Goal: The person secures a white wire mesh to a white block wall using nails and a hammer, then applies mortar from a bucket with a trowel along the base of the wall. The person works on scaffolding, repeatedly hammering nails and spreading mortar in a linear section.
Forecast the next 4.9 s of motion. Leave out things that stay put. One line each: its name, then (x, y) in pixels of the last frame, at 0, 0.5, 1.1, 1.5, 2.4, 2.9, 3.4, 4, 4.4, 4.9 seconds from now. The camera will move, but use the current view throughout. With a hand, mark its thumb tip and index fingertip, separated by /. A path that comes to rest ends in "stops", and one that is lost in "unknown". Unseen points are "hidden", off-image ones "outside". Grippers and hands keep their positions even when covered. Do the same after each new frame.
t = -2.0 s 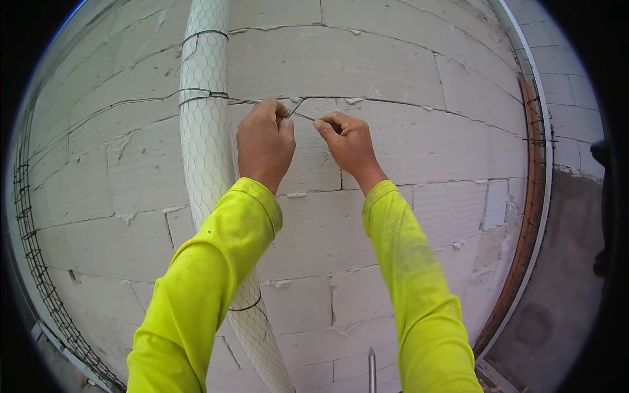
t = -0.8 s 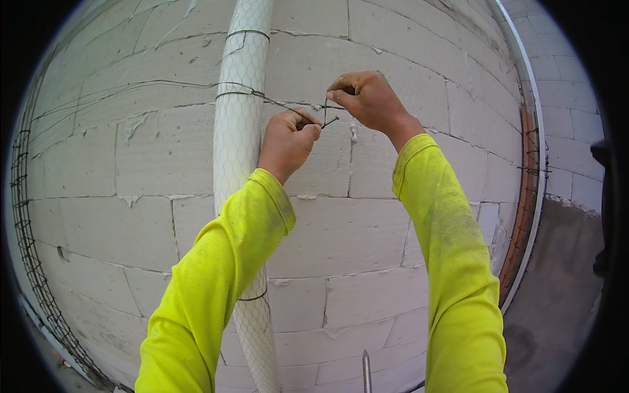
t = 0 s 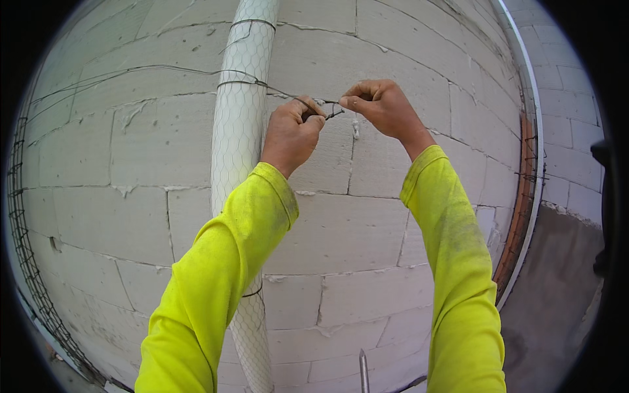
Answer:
steel nail: (332, 116) (335, 116) (338, 115) (325, 119) hidden hidden hidden hidden hidden (318, 138)
thin dark tie wire: (258, 83) (260, 83) (261, 82) (262, 85) hidden hidden hidden hidden hidden (273, 89)
left hand: (318, 120)/(320, 122) (322, 119)/(323, 121) (326, 118)/(327, 119) (317, 122)/(320, 121) (292, 107)/(295, 107) unknown
right hand: (343, 97)/(343, 102) (346, 129)/(350, 132) (338, 126)/(336, 136) (331, 130)/(337, 135) (340, 209)/(329, 203) outside outside outside outside outside

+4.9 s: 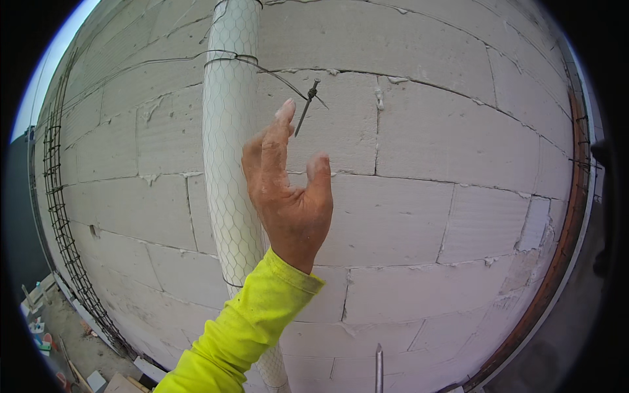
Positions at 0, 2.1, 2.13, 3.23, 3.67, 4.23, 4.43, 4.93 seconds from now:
red-handled claw hammer: hidden (380, 56) (380, 57) (384, 59) (378, 42) (384, 46) (382, 76) (372, 86)
steel nail: (308, 104) (320, 72) (320, 72) (322, 74) (321, 75) (323, 79) (322, 85) (316, 91)
thin dark tie wire: (241, 58) (257, 64) (258, 65) (266, 62) (266, 62) (271, 64) (268, 66) (262, 63)
left hand: (316, 154)/(296, 113) (317, 83)/(313, 72) (318, 83)/(313, 72) (321, 83)/(316, 71) (323, 85)/(317, 75) (324, 89)/(318, 79) (322, 96)/(318, 81) (231, 49)/(223, 42)
right hand: outside (378, 70)/(363, 37) (378, 70)/(363, 37) (372, 60)/(360, 35) (369, 51)/(357, 22) (366, 58)/(357, 29) (375, 83)/(361, 54) (350, 94)/(363, 90)

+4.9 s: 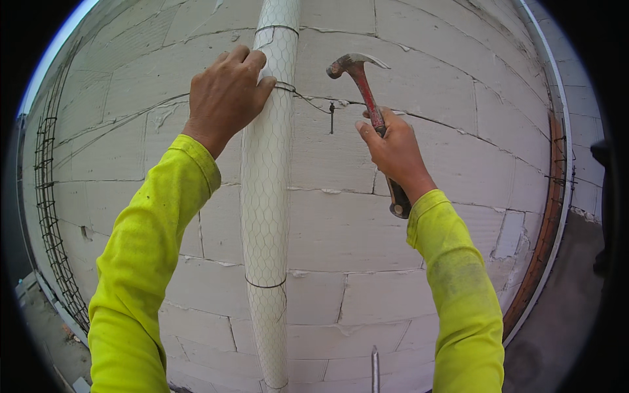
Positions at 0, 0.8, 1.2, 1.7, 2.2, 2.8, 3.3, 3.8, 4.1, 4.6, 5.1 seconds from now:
red-handled claw hammer: (374, 116) (387, 88) (380, 86) (378, 80) (379, 95) (400, 224) outside outside outside outside hidden
thin dark tie wire: (289, 89) (280, 89) (277, 90) (281, 89) (280, 89) (273, 90) hidden hidden hidden hidden (275, 81)
left hand: (267, 74)/(259, 65) (240, 77)/(242, 109) (245, 76)/(250, 98) (256, 76)/(256, 96) (257, 73)/(263, 93) (244, 98)/(241, 117) unknown
right hand: (363, 127)/(372, 123) (383, 103)/(378, 68) (379, 94)/(370, 64) (375, 103)/(364, 75) (374, 115)/(364, 82) (385, 241)/(400, 195) outside outside outside outside (404, 334)/(404, 316)

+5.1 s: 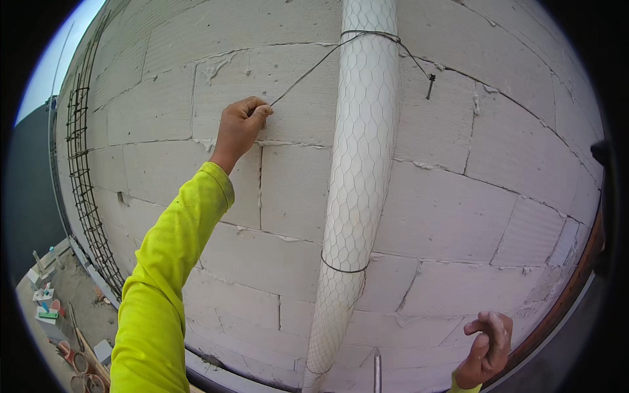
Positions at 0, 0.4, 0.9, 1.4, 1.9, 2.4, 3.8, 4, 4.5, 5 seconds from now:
steel nail: hidden hidden (274, 86) (280, 91) (246, 87) (262, 121) hidden (277, 146) (274, 120) (270, 109)
thin dark tie wire: (359, 33) (366, 51) (369, 51) (361, 53) (336, 46) (342, 54) (361, 52) (353, 49) (358, 54) (288, 106)
left hand: (269, 109)/(271, 114) (263, 94)/(265, 93) (271, 94)/(273, 91) (263, 98)/(262, 98) (254, 84)/(253, 93) (261, 97)/(258, 102) (285, 124)/(286, 132) (280, 128)/(279, 133) (280, 135)/(283, 139) (270, 131)/(275, 122)
right hand: (481, 340)/(486, 320) (199, 356)/(176, 331) (283, 111)/(287, 107) (290, 107)/(294, 101) (265, 114)/(258, 114) (287, 130)/(285, 121) (275, 149)/(276, 144) (289, 147)/(297, 135) (289, 158)/(296, 157) (292, 87)/(297, 84)

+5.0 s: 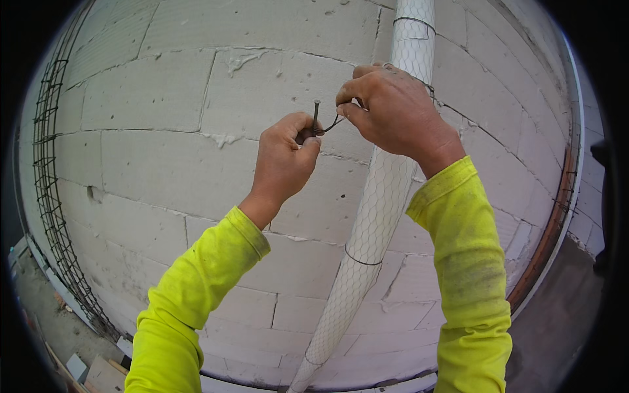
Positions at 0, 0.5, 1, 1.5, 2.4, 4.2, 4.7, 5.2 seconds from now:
steel nail: (316, 118) (340, 131) (337, 118) (335, 122) (333, 85) hidden hidden hidden
thin dark tie wire: (337, 120) (351, 122) (399, 90) (400, 91) (417, 92) hidden hidden hidden
left hand: (313, 139)/(318, 130) (318, 138)/(324, 131) (320, 124)/(319, 123) (321, 129)/(316, 140) (327, 90)/(327, 106) (294, 247)/(294, 245) (238, 282)/(234, 277) unknown
right hand: (349, 106)/(349, 103) (336, 107)/(335, 105) (338, 133)/(340, 133) (325, 149)/(325, 146) (357, 106)/(353, 102) outside outside outside

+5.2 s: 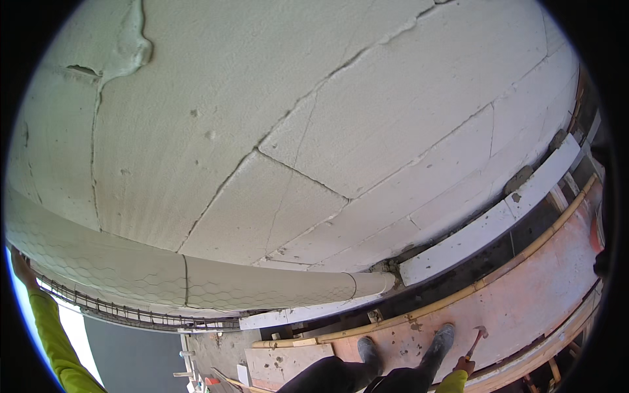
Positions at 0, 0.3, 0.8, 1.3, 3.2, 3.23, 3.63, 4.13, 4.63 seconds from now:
red-handled claw hammer: (470, 354) (478, 358) (524, 379) hidden hidden hidden hidden hidden hidden

